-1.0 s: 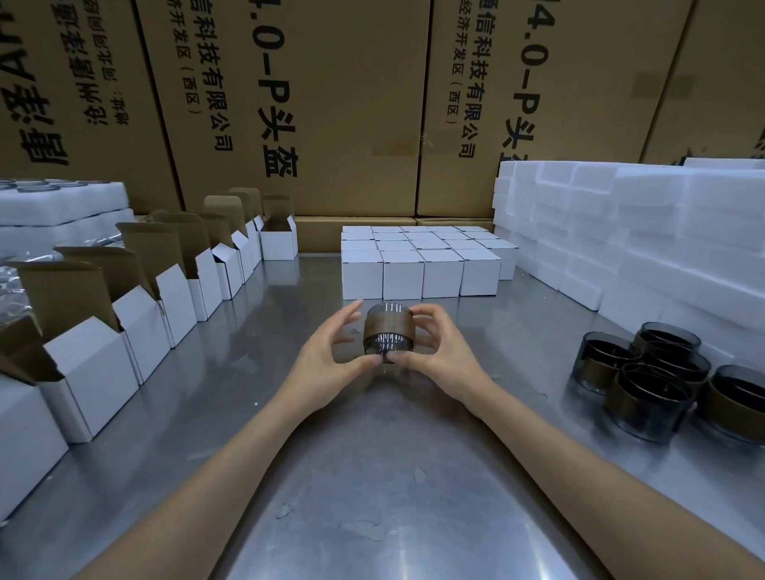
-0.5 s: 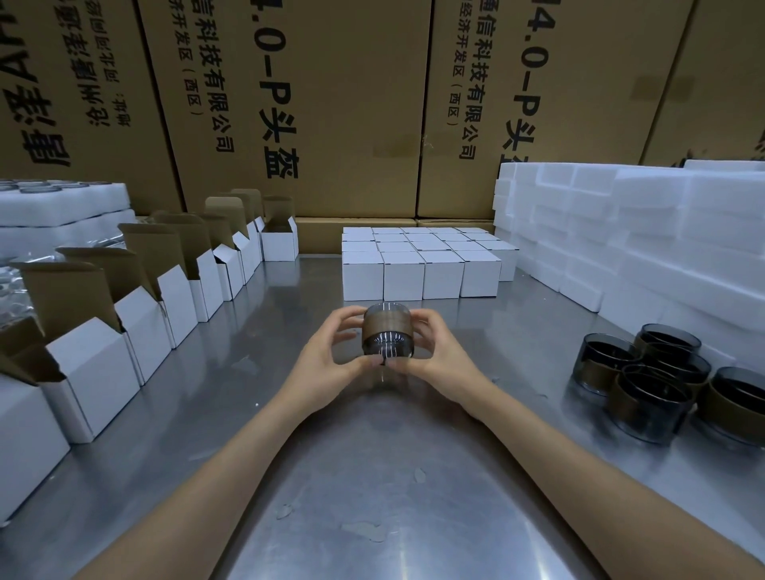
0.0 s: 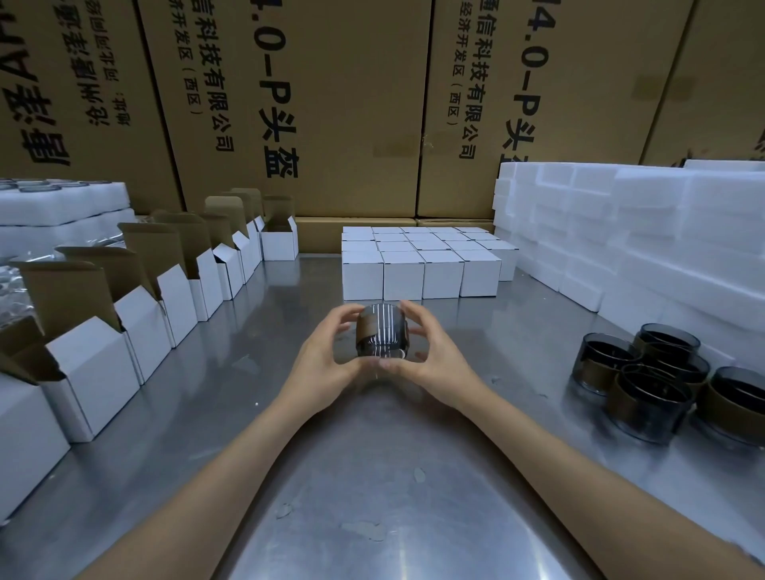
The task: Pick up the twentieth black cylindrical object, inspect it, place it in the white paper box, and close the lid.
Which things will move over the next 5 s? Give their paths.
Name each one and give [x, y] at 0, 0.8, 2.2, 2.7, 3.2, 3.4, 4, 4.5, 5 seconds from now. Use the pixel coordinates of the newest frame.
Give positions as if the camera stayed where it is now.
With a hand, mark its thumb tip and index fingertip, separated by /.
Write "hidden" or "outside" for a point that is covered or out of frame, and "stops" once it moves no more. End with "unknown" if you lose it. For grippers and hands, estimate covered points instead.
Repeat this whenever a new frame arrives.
black cylindrical glass cup with brown band: [382, 331] [375, 332] [371, 363] stops
white paper box: [280, 243] [280, 243] [280, 243] [280, 243] [280, 243] [286, 243] [314, 244] [343, 288] [375, 321]
left hand: [377, 359]/[365, 309] [383, 366]/[367, 304] [304, 353]/[329, 315] [295, 284]/[294, 267] unknown
right hand: [377, 362]/[394, 303] [378, 355]/[389, 306] [406, 314]/[394, 337] [375, 316]/[381, 337] unknown

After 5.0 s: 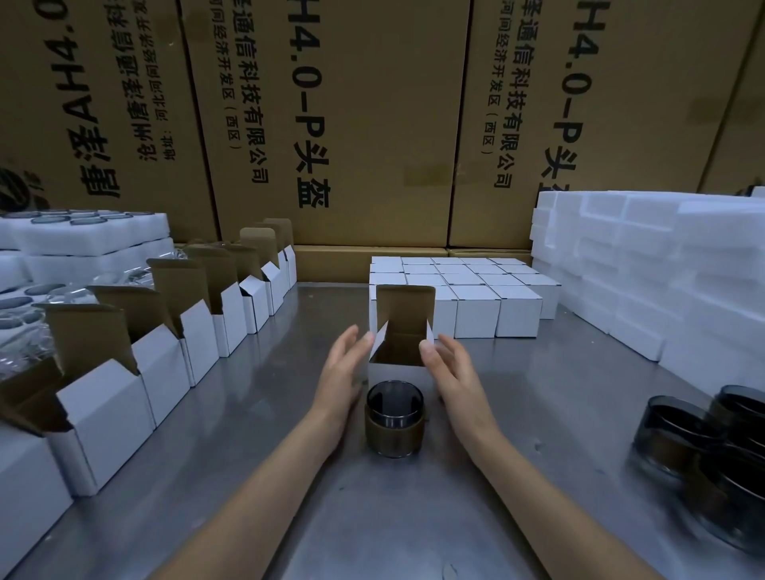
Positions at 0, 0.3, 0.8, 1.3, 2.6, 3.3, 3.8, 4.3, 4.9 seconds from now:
black cylindrical glass cup with brown band: [394, 420] [394, 420] [394, 420] [389, 423] [409, 356] hidden hidden hidden hidden
left hand: [380, 331]/[369, 320] [384, 329]/[382, 326] [374, 340]/[373, 330] [389, 367]/[381, 332] [394, 342]/[378, 320] [385, 353]/[392, 341] [398, 355]/[396, 337] [391, 348]/[394, 339] [387, 338]/[387, 323]
right hand: [425, 347]/[433, 328] [430, 339]/[420, 337] [447, 348]/[453, 329] [367, 425]/[376, 411] [430, 342]/[435, 319] [426, 349]/[425, 338] [420, 346]/[425, 335] [417, 354]/[424, 339] [388, 382]/[395, 349]

